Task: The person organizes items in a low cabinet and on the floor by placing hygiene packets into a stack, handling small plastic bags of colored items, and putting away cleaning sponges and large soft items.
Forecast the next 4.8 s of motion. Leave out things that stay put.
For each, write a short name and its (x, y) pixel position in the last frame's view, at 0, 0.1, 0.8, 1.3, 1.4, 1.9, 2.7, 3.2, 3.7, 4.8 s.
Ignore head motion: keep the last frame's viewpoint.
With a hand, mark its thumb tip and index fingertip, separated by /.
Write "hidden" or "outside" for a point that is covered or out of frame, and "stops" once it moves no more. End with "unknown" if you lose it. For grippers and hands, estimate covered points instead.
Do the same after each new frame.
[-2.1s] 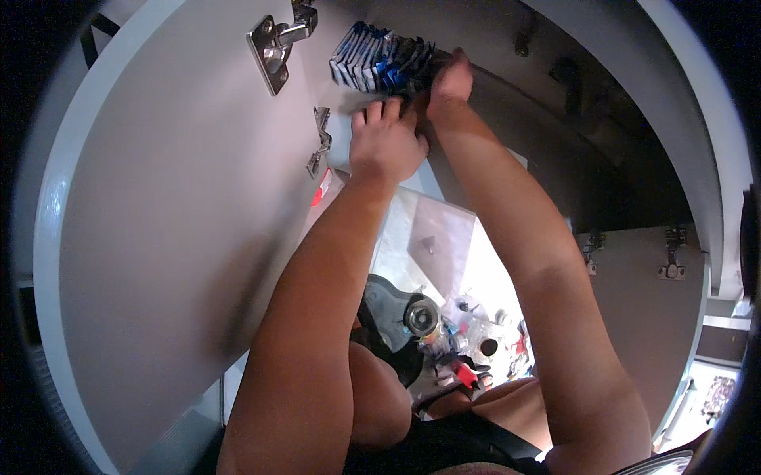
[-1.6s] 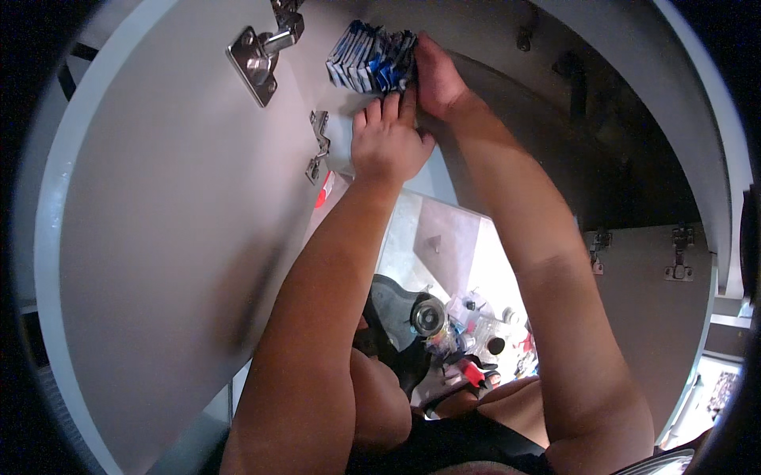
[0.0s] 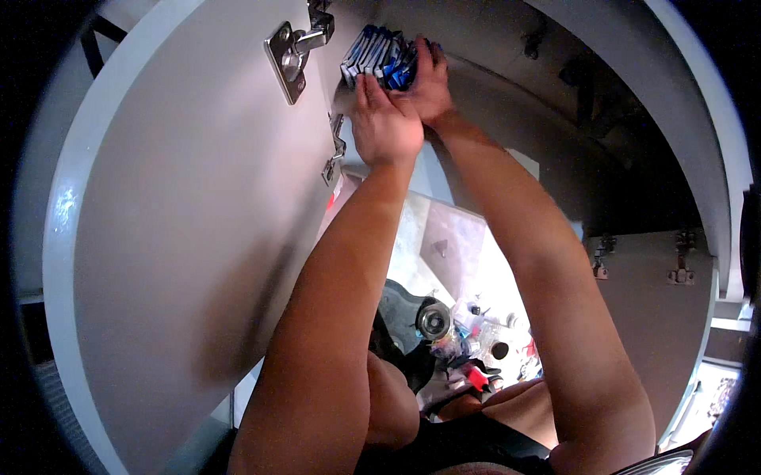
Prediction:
row of blue and white wipe packets: (380, 59) (383, 58) (392, 59) (396, 61) (396, 61) (396, 61) hidden hidden hidden hidden
clear and blue toothbrush packet: hidden hidden hidden hidden hidden hidden (521, 371) (513, 373) (511, 385) (523, 374)
bagged teal and pink soft items: hidden hidden hidden hidden hidden hidden (544, 417) (544, 417) (532, 434) (553, 429)
left hand: (397, 91)/(367, 75) (393, 93)/(365, 75) (407, 103)/(408, 93) (404, 101)/(404, 101) (402, 103)/(403, 103) (485, 266)/(492, 258) (517, 383)/(514, 381) (528, 375)/(522, 372) (529, 371)/(519, 381) (537, 371)/(532, 366)
right hand: (392, 83)/(421, 36) (399, 83)/(429, 37) (435, 53)/(415, 56) (439, 75)/(447, 73) (444, 81)/(451, 78) (470, 400)/(468, 382) (521, 373)/(518, 377) (512, 391)/(511, 386) (517, 429)/(517, 427) (544, 398)/(543, 393)

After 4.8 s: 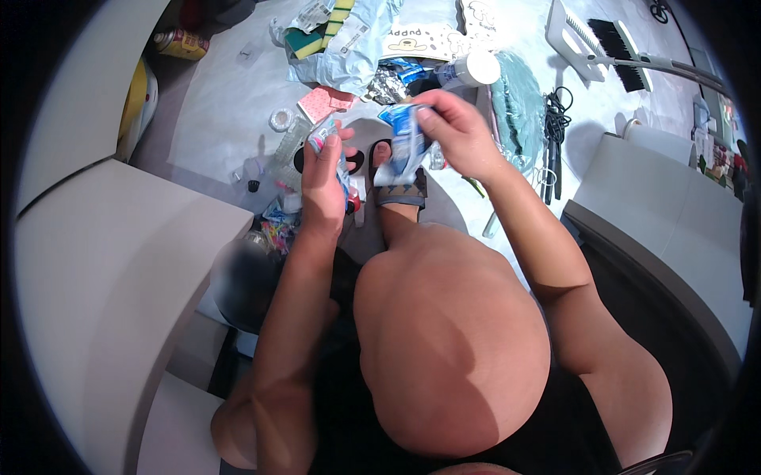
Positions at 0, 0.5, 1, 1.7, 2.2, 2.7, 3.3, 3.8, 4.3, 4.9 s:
blue and white wipe packet: (404, 142) (335, 178) (344, 186) (340, 185) (338, 180) hidden hidden hidden hidden hidden
small blue wipe packet: hidden (408, 126) (318, 152) (303, 162) (308, 152) hidden hidden hidden hidden hidden
bunch of blue wipe packets: (407, 71) (407, 71) (407, 71) (407, 71) (375, 81) (330, 189) (329, 181) (325, 156) (422, 194) outside
pale blue mailer bag with sponges: (337, 40) (337, 40) (337, 40) (253, 54) (247, 60) (247, 60) (247, 60) (247, 60) (247, 60) hidden
left hand: (328, 137)/(340, 123) (323, 153)/(340, 145) (339, 146)/(339, 138) (319, 157)/(312, 141) (297, 139)/(330, 132) (306, 168)/(311, 147) (307, 168)/(316, 140) (316, 139)/(321, 120) (413, 150)/(378, 19) (152, 449)/(138, 450)
right hand: (417, 113)/(409, 108) (426, 141)/(430, 124) (368, 173)/(360, 155) (307, 81)/(307, 62) (393, 101)/(383, 97) (383, 64)/(385, 61) (387, 66)/(396, 50) (355, 110)/(349, 105) (477, 265)/outside unknown

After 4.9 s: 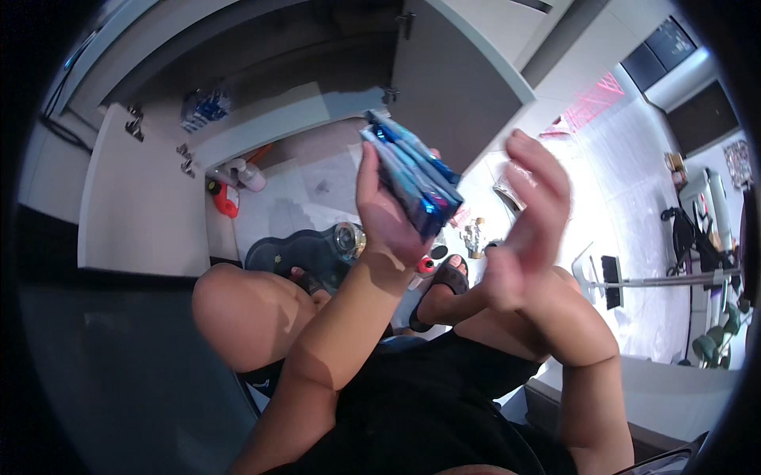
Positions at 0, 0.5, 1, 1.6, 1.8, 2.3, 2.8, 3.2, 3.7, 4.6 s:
bunch of blue wipe packets: (411, 169) (374, 145) (291, 91) (248, 74) (235, 89) (265, 79) (267, 77) (241, 90) stops
left hand: (367, 150)/(417, 141) (335, 139)/(379, 117) (261, 81)/(278, 86) (245, 124)/(228, 112) (240, 129)/(225, 119) (248, 127)/(251, 113) (248, 126)/(230, 103) (240, 122)/(218, 102) (232, 119)/(216, 105) (247, 123)/(244, 113)
right hand: (470, 231)/(483, 152) (372, 196)/(397, 123) (290, 92)/(308, 76) (239, 89)/(248, 71) (232, 103)/(236, 83) (267, 86)/(274, 71) (259, 89)/(274, 68) (232, 106)/(253, 74) (229, 106)/(241, 73) (229, 67)/(220, 87)

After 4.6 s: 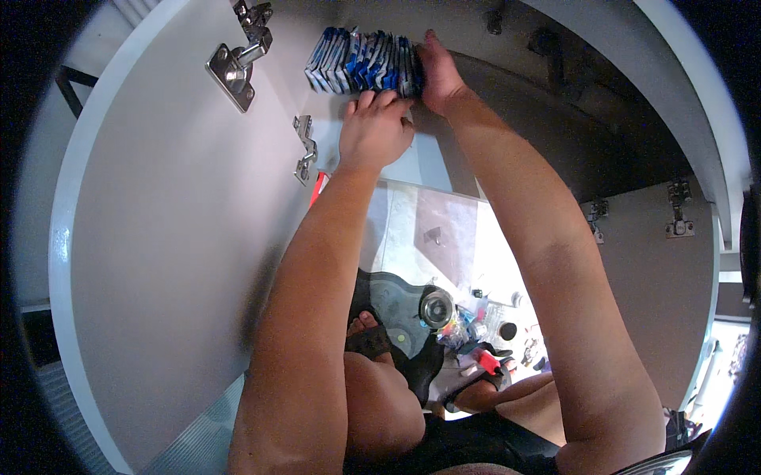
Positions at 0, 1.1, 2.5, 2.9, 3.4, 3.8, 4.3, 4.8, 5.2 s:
round metal sink strainer in clear wrap: (436, 308) (441, 309) (556, 338) (410, 105) (457, 169) (354, 132) (319, 119) (334, 127) (347, 134)
clear bag of colorful plastic picks: (452, 336) (452, 336) (452, 336) (452, 336) (452, 336) (452, 336) (452, 336) (452, 336) (440, 326)
left hand: (403, 123)/(404, 105) (395, 103)/(394, 96) (521, 287)/(530, 260) (378, 117)/(398, 127) (433, 155)/(445, 175) (340, 135)/(349, 130) (337, 143)/(332, 118) (352, 116)/(372, 114) (405, 106)/(410, 114)
right hand: (420, 31)/(386, 46) (436, 280)/(449, 273) (568, 350)/(571, 333) (569, 339)/(566, 318) (441, 138)/(457, 119) (363, 123)/(385, 97) (321, 110)/(332, 95) (462, 242)/(454, 240) (435, 320)/(444, 324)

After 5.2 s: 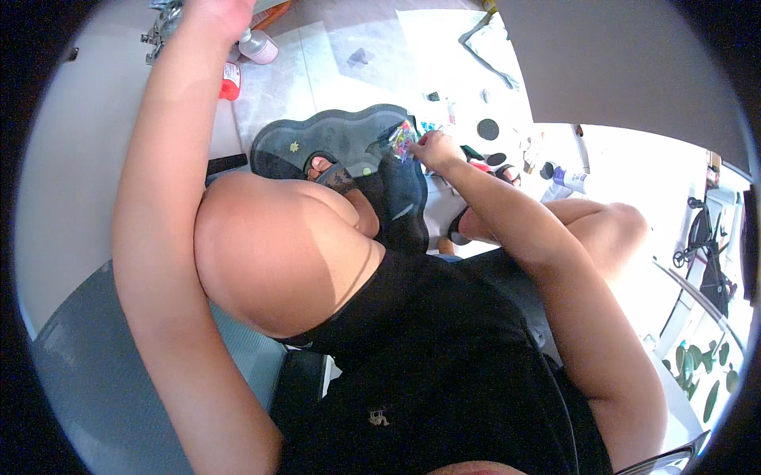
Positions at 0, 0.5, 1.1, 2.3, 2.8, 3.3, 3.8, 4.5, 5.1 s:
clear bag of colorful plastic picks: (403, 140) (412, 110) (413, 51) (544, 181) (577, 182) (587, 128) (550, 113) (398, 38) (425, 75)
left hand: outside (361, 74)/(383, 40) (401, 72)/(401, 41) (514, 112)/(511, 123) (483, 95)/(501, 104) (583, 33)/(579, 42) (538, 17)/(540, 29) outside (465, 0)/(445, 29)
right hand: (405, 143)/(422, 148) (432, 97)/(421, 101) (447, 59)/(432, 56) (563, 137)/(543, 133) (610, 153)/(586, 137) (583, 63)/(598, 90) (602, 61)/(576, 59) (466, 108)/(468, 98) (444, 120)/(445, 117)

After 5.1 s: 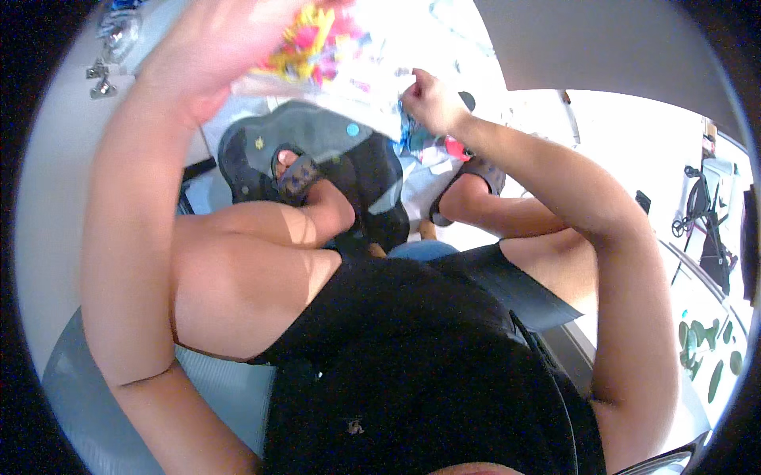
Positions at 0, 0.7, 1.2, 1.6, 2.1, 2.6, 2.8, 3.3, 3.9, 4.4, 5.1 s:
clear bag of colorful plastic picks: (331, 53) (440, 157) (458, 155) (474, 147) (505, 145) (483, 154) (488, 145) (490, 147) (336, 47) (337, 22) (307, 78)
teal and blue flat packets: (416, 137) (416, 137) (416, 137) (416, 137) (416, 137) (416, 137) (416, 137) (416, 137) (416, 137) (395, 113) (492, 131)
left hand: outside (480, 133)/(476, 112) (487, 98)/(489, 104) (490, 76)/(500, 89) outside/(500, 20) (470, 27)/(460, 5) (449, 28)/outside outside/(500, 59) outside outside outside/(356, 11)
right hand: (409, 94)/(411, 91) (541, 108)/(533, 88) (516, 132)/(508, 115) (520, 145)/(527, 130) (585, 135)/(589, 67) (589, 113)/(570, 71) (619, 114)/(602, 78) (543, 82)/(527, 87) (413, 142)/(399, 132) (409, 140)/(403, 133) (462, 79)/(445, 84)

